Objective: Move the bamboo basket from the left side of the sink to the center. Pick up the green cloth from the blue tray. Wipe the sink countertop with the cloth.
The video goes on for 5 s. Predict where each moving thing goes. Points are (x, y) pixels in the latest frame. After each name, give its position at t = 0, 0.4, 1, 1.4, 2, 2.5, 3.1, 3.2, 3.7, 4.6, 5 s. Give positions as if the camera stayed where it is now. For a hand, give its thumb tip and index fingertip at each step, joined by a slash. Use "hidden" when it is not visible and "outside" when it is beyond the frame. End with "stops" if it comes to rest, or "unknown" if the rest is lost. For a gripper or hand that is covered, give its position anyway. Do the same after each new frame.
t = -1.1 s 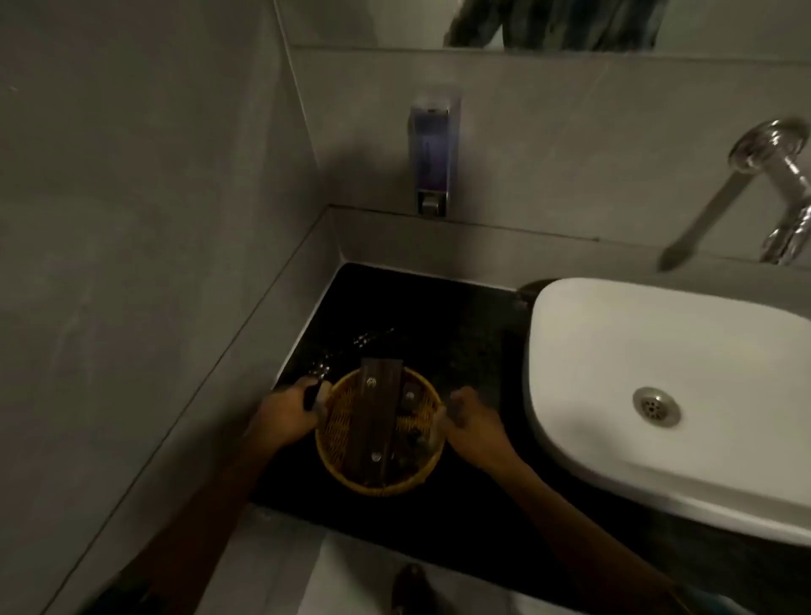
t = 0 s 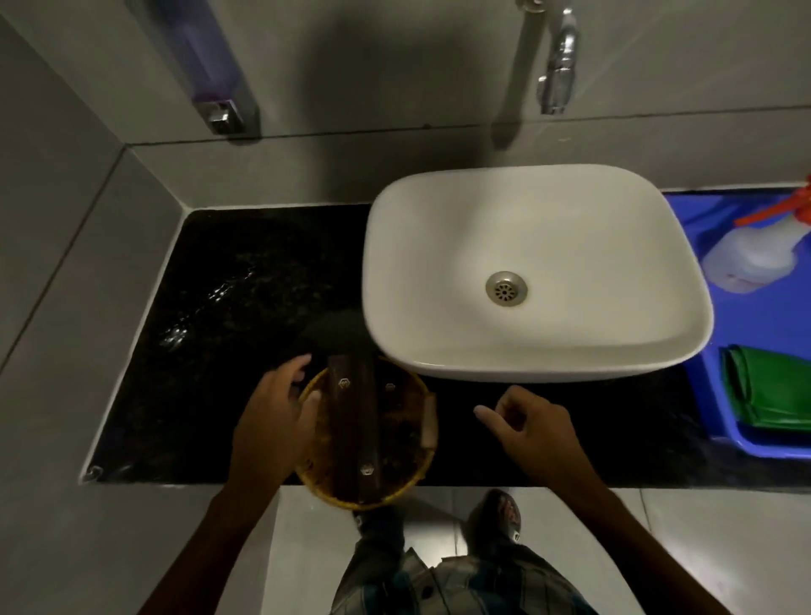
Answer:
round bamboo basket: (365, 432) (346, 424) stops
folded green cloth: (770, 388) (808, 388) outside (744, 326) (134, 406) (140, 355) (183, 300) (186, 278) (200, 275) (244, 231) (229, 253)
left hand: (329, 387)/(320, 351) (736, 332)/(762, 304) (769, 409)/(786, 378) (642, 300)/(616, 277) (145, 404)/(119, 383) (201, 361)/(175, 347) (231, 316)/(211, 293) (238, 285)/(218, 266) (237, 292)/(227, 269) (283, 244)/(273, 225) (279, 262)/(266, 237)
right hand: (489, 411)/(512, 426) (806, 377)/(792, 356) (806, 390)/outside (721, 297)/(684, 287) (165, 380)/(186, 353) (310, 282)/(334, 265) (311, 278)/(334, 262) (311, 279)/(333, 263) (319, 279)/(333, 261) (314, 287)/(329, 262) (317, 278)/(327, 256)

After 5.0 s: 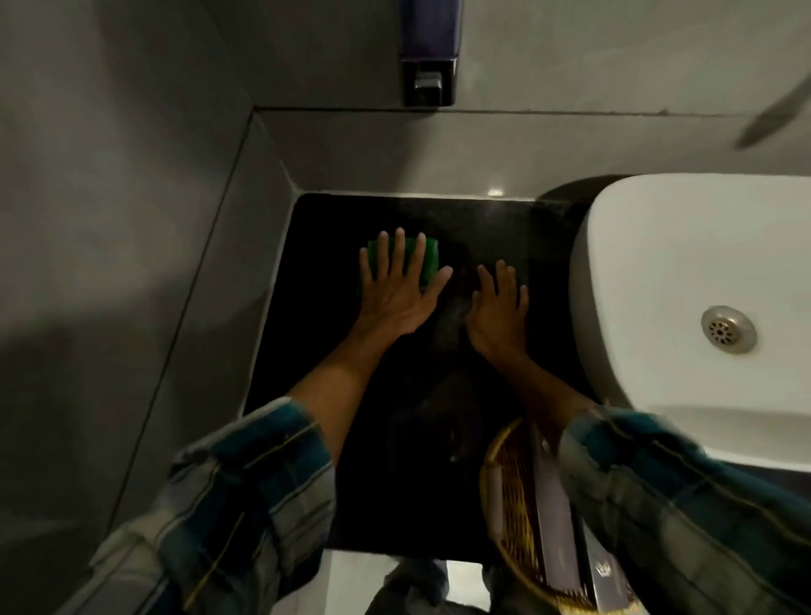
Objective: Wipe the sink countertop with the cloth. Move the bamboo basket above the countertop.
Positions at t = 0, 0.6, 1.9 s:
round bamboo basket: (558, 526) (579, 510) (436, 426)
folded green cloth: (402, 264) (404, 285) (414, 269)
left hand: (446, 275)/(420, 240) (509, 497)/(502, 454) (412, 261)/(387, 258)
right hand: (480, 295)/(487, 267) (676, 518)/(683, 501) (580, 422)/(584, 414)

